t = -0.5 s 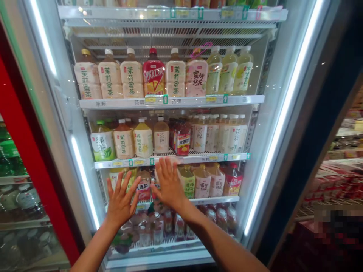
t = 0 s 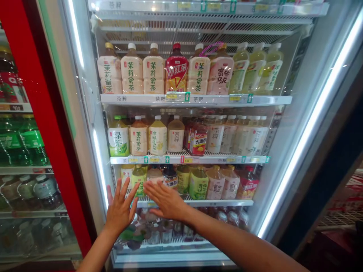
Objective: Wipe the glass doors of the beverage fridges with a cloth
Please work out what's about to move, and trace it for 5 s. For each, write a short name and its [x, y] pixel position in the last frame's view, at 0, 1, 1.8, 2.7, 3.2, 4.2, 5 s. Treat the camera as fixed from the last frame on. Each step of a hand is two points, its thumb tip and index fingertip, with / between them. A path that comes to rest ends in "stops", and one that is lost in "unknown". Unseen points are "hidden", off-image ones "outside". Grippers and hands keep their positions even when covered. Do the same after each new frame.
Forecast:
white wiping cloth: [155, 187] [161, 156] [216, 132] [261, 122] [231, 84] [146, 99] [206, 100]
left hand: [136, 197]/[138, 184] [145, 160]/[150, 143] [187, 140]/[202, 120] [215, 128]/[239, 106] [174, 122]/[188, 98] [125, 117]/[128, 90] [161, 113]/[175, 86]
right hand: [150, 206]/[144, 187] [164, 177]/[150, 153] [210, 158]/[211, 124] [238, 147]/[250, 112] [203, 122]/[212, 83] [144, 128]/[131, 90] [199, 129]/[200, 87]

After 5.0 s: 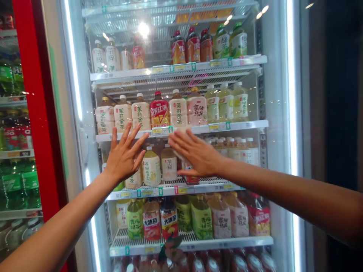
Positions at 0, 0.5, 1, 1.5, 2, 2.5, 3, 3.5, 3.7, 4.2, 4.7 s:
white wiping cloth: [180, 139] [199, 150] [202, 126] [176, 125] [141, 155] [141, 178] [173, 163] [246, 146] [232, 179] [282, 158] [226, 177]
left hand: [144, 152]/[150, 132] [163, 158]/[172, 139] [157, 161]/[164, 143] [137, 167]/[141, 149] [120, 176]/[122, 160] [120, 179]/[123, 162] [140, 179]/[144, 161] [188, 186]/[200, 168] [209, 187]/[222, 168] [221, 185]/[234, 169] [183, 196]/[191, 178]
right hand: [179, 163]/[173, 129] [196, 180]/[190, 150] [180, 160]/[186, 127] [157, 164]/[157, 130] [138, 192]/[128, 160] [147, 209]/[129, 182] [173, 200]/[161, 171] [211, 176]/[227, 148] [220, 200]/[224, 168] [242, 171]/[268, 148] [201, 197]/[218, 174]

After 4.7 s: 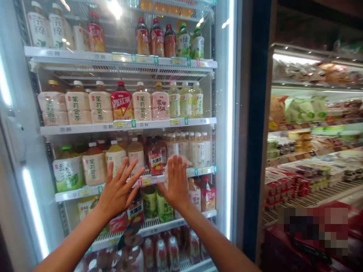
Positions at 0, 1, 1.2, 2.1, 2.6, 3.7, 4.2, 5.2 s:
white wiping cloth: [178, 167] [121, 223] [116, 206] [159, 192] [181, 192] [189, 188] [169, 195] [79, 225]
left hand: [140, 187]/[145, 170] [93, 225]/[90, 210] [94, 225]/[88, 213] [133, 216]/[133, 202] [160, 207]/[163, 193] [163, 206]/[165, 192] [136, 215]/[136, 201] [61, 240]/[50, 226]
right hand: [157, 186]/[170, 165] [100, 239]/[106, 216] [98, 226]/[103, 204] [146, 207]/[152, 191] [170, 204]/[179, 189] [174, 201]/[186, 184] [156, 204]/[166, 189] [68, 244]/[59, 222]

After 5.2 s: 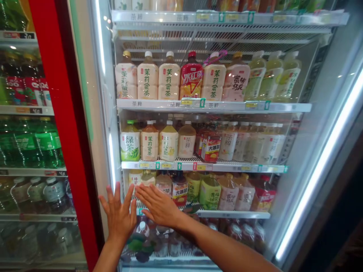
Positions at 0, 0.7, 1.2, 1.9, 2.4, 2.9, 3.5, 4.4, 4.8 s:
white wiping cloth: [147, 190] [190, 180] [249, 185] [272, 163] [245, 123] [200, 103] [139, 112] [228, 100] [282, 97]
left hand: [133, 199]/[132, 186] [162, 191]/[165, 179] [215, 191]/[230, 179] [217, 170]/[239, 156] [203, 142]/[222, 122] [162, 135]/[171, 112] [135, 136]/[132, 112] [197, 134]/[212, 107] [233, 139]/[259, 111]
right hand: [139, 203]/[134, 184] [184, 200]/[182, 174] [231, 199]/[246, 178] [248, 174]/[273, 150] [223, 153]/[233, 117] [189, 151]/[184, 116] [146, 142]/[130, 111] [219, 142]/[213, 108] [251, 139]/[255, 104]

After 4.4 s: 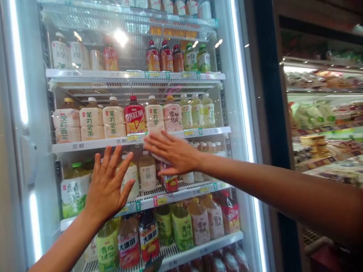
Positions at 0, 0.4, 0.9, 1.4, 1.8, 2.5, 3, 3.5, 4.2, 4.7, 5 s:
white wiping cloth: [156, 141] [196, 134] [234, 130] [190, 153] [173, 199] [166, 186] [168, 212] [174, 245] [172, 204] [204, 219] [223, 195]
left hand: [132, 178]/[131, 155] [167, 177]/[171, 152] [187, 177]/[194, 153] [166, 179]/[172, 157] [144, 208]/[144, 188] [139, 216]/[139, 199] [137, 222]/[137, 206] [136, 238]/[136, 224] [135, 245]/[137, 231] [172, 235]/[175, 219] [189, 226]/[194, 211]
right hand: [158, 180]/[143, 150] [186, 170]/[180, 141] [207, 154]/[221, 128] [178, 174]/[186, 142] [150, 213]/[164, 181] [141, 217]/[155, 189] [143, 236]/[158, 208] [150, 255]/[162, 226] [148, 237]/[165, 207] [183, 235]/[198, 210] [204, 217]/[220, 196]

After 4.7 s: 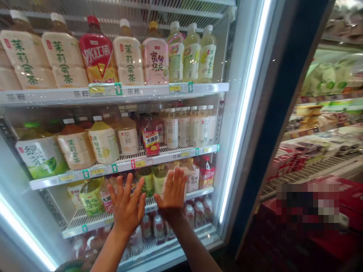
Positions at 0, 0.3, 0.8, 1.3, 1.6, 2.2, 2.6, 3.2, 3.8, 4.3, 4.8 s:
white wiping cloth: [176, 179] [199, 158] [197, 168] [162, 192] [124, 168] [79, 215] [97, 210] [171, 160] [197, 172] [200, 149] [183, 100]
left hand: [143, 192]/[143, 180] [161, 185]/[165, 173] [162, 185]/[167, 172] [114, 195]/[110, 183] [76, 203]/[62, 191] [34, 221]/[7, 212] [61, 209]/[40, 199] [131, 187]/[128, 174] [171, 177]/[176, 162] [167, 159]/[168, 138] [124, 143]/[119, 115]
right hand: [154, 193]/[171, 172] [176, 178]/[196, 159] [174, 183]/[192, 164] [140, 196]/[157, 177] [97, 197]/[114, 171] [64, 226]/[55, 209] [81, 214]/[78, 195] [149, 178]/[165, 160] [181, 174]/[200, 156] [178, 158]/[197, 134] [153, 128]/[171, 94]

